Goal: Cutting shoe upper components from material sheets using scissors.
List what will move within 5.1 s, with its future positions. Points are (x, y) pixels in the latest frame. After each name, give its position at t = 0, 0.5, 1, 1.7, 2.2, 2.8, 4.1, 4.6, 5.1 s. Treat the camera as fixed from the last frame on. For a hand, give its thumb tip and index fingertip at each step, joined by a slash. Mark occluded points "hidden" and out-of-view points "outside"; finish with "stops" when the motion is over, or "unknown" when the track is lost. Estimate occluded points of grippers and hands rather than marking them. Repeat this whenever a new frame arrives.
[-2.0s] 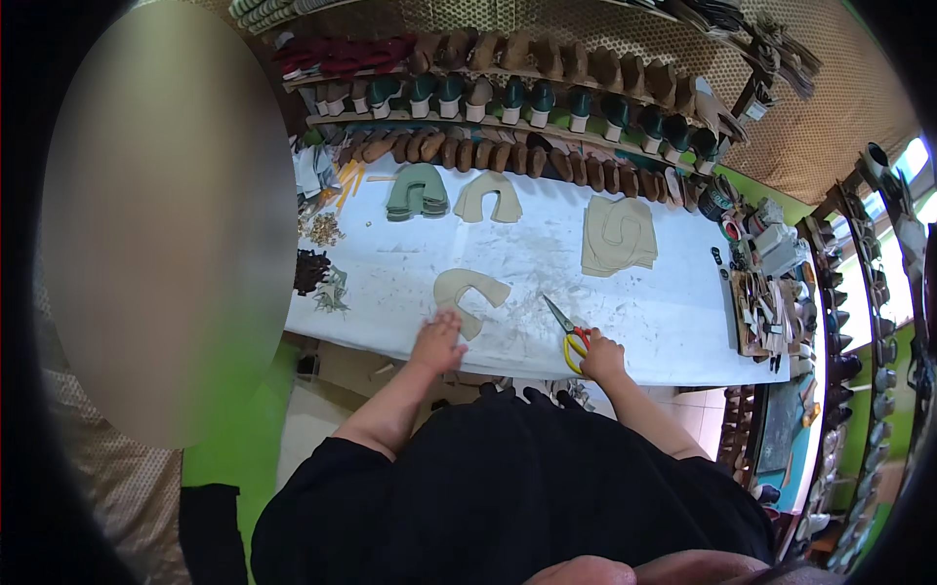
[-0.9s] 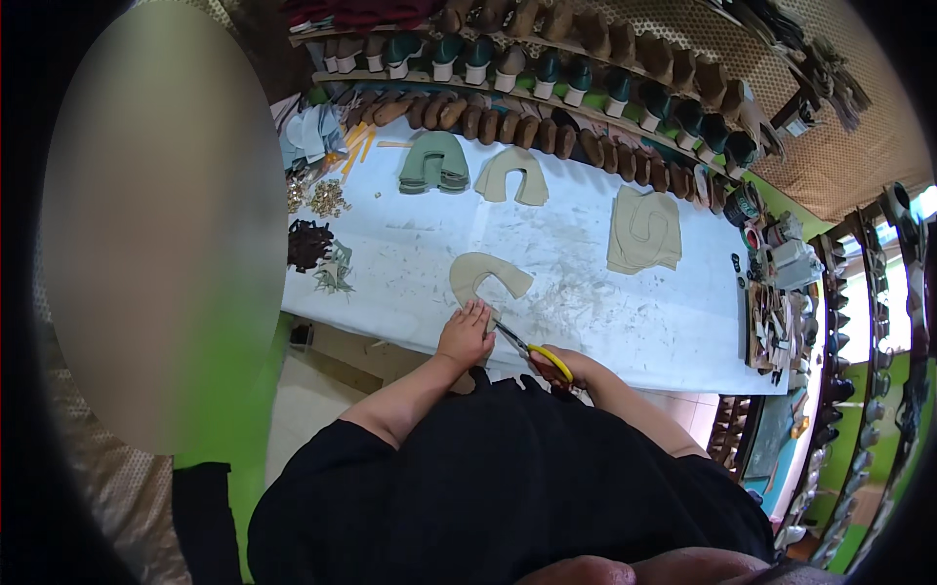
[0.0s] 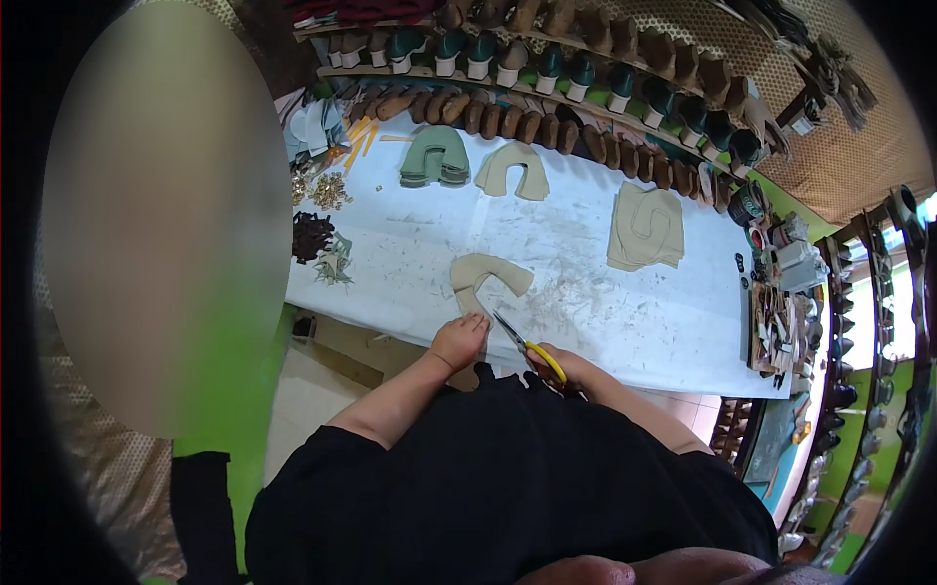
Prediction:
right hand: (526, 351)/(529, 362) (525, 355)/(526, 364) (523, 351)/(524, 364) (521, 355)/(525, 364) (520, 359)/(528, 369) (516, 361)/(538, 372) (516, 364)/(536, 384) (516, 366)/(533, 395) (519, 359)/(530, 389)

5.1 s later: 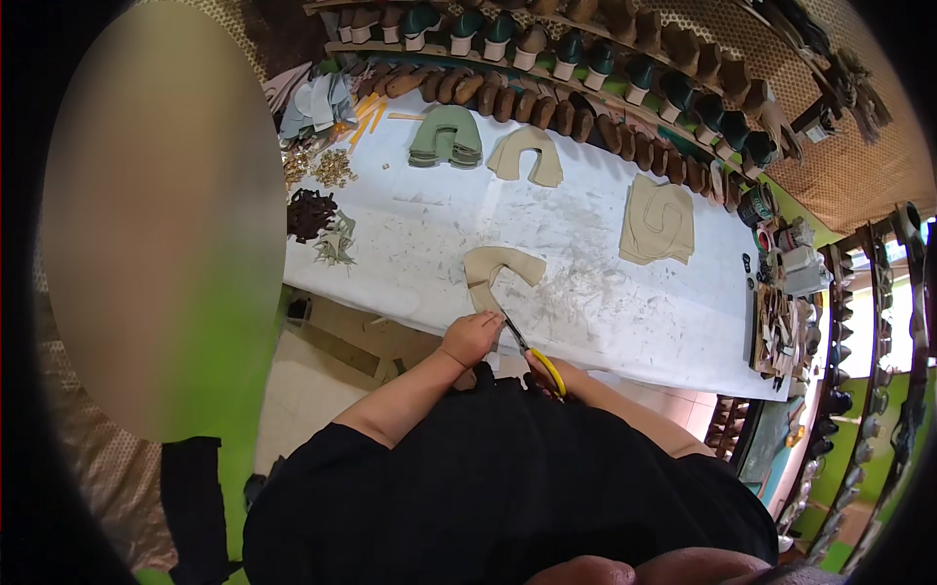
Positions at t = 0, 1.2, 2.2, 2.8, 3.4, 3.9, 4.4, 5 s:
left hand: (499, 330)/(501, 318) (500, 335)/(503, 325) (499, 335)/(502, 323) (499, 341)/(505, 328) (502, 346)/(509, 332) (502, 348)/(509, 334) (487, 309)/(487, 292) (481, 279)/(473, 274)

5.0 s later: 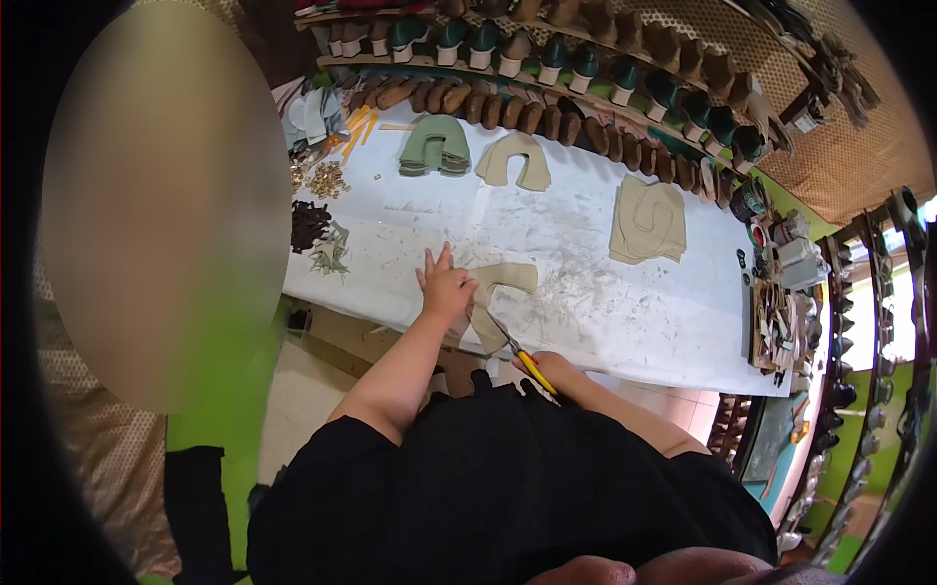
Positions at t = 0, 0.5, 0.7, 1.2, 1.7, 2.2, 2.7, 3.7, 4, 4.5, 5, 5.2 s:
yellow-handled scissors: (520, 352) (521, 355) (522, 353) (523, 350) (513, 348) (509, 349) (500, 348) (502, 356) (506, 340) (520, 236) (504, 336) (501, 339)
beige U-shaped shoe upper piece: (482, 279) (466, 272) (465, 273) (464, 274) (464, 280) (462, 284) (464, 288) (464, 290) (464, 284) (462, 175) (465, 276) (469, 283)
left hand: (472, 284)/(465, 279) (479, 329)/(476, 294) (491, 347)/(482, 309) (473, 333)/(480, 314) (473, 337)/(479, 321) (466, 335)/(471, 323) (467, 348)/(478, 333) (470, 348)/(479, 334) (479, 328)/(484, 314) (485, 227)/(488, 210) (454, 333)/(469, 317) (450, 315)/(463, 289)
right hand: (511, 360)/(534, 376) (512, 361)/(534, 379) (514, 360)/(537, 382) (522, 350)/(541, 377) (510, 347)/(533, 378) (508, 347)/(524, 376) (497, 346)/(513, 380) (492, 358)/(510, 380) (496, 343)/(515, 367) (505, 239)/(528, 275) (496, 333)/(505, 365) (496, 334)/(505, 365)

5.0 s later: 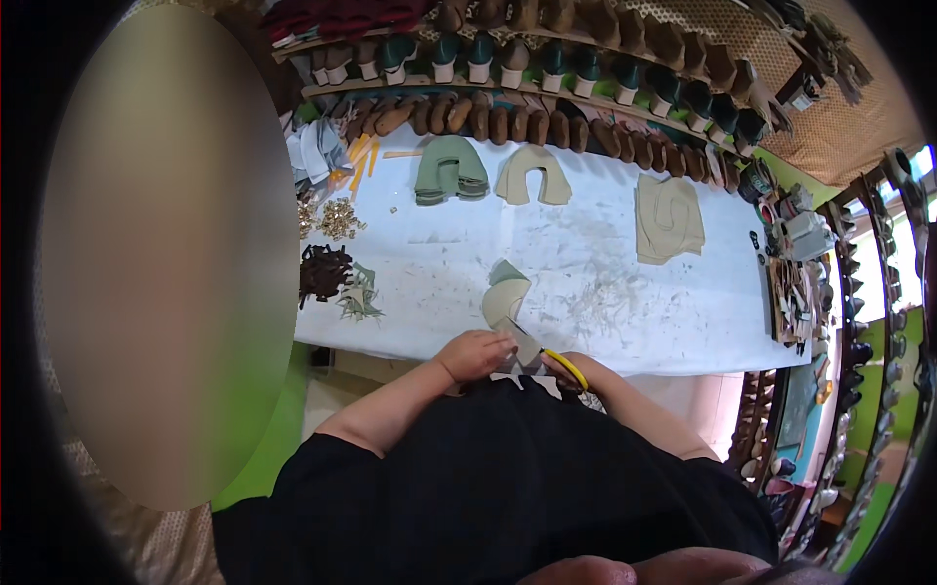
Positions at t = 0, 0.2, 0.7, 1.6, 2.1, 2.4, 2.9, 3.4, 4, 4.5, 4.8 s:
yellow-handled scissors: (549, 354) (547, 358) (541, 362) (550, 367) (548, 369) (545, 373) (537, 368) stops
left hand: (502, 360)/(515, 343) (492, 341)/(501, 314) (498, 336)/(509, 323) (500, 339)/(510, 323) (497, 331)/(507, 324) (495, 338)/(505, 330) (493, 343)/(506, 334) (490, 344)/(503, 335) (498, 349)/(505, 342) (488, 347)/(499, 336) (488, 348)/(500, 340)
right hand: (542, 353)/(553, 381) (542, 354)/(554, 382) (541, 358)/(545, 386) (547, 362)/(553, 391) (547, 364)/(551, 392) (542, 372)/(555, 400) (534, 367)/(547, 396) stops

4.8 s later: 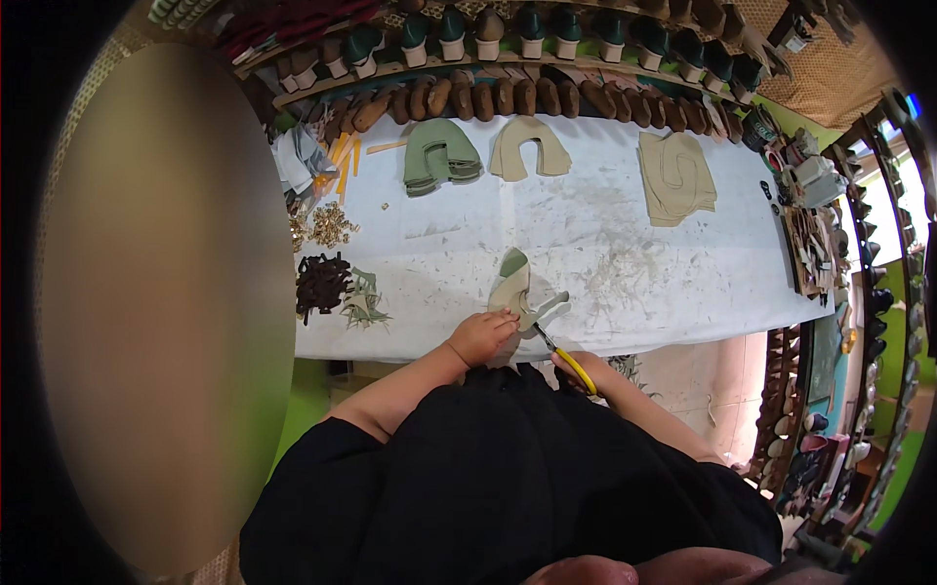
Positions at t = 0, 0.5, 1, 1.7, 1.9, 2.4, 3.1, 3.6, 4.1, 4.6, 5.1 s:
beige U-shaped shoe upper piece: (511, 300) (513, 303) (512, 307) (509, 310) (511, 312) (515, 319) (517, 326) (519, 332) stops
left hand: (505, 337)/(516, 327) (505, 336)/(514, 328) (507, 340)/(516, 333) (512, 343)/(515, 340) (515, 345)/(516, 343) (512, 353)/(518, 333) (509, 345)/(513, 331) (509, 346)/(513, 332) (511, 355)/(513, 331) (506, 347)/(517, 324) (510, 347)/(517, 324)

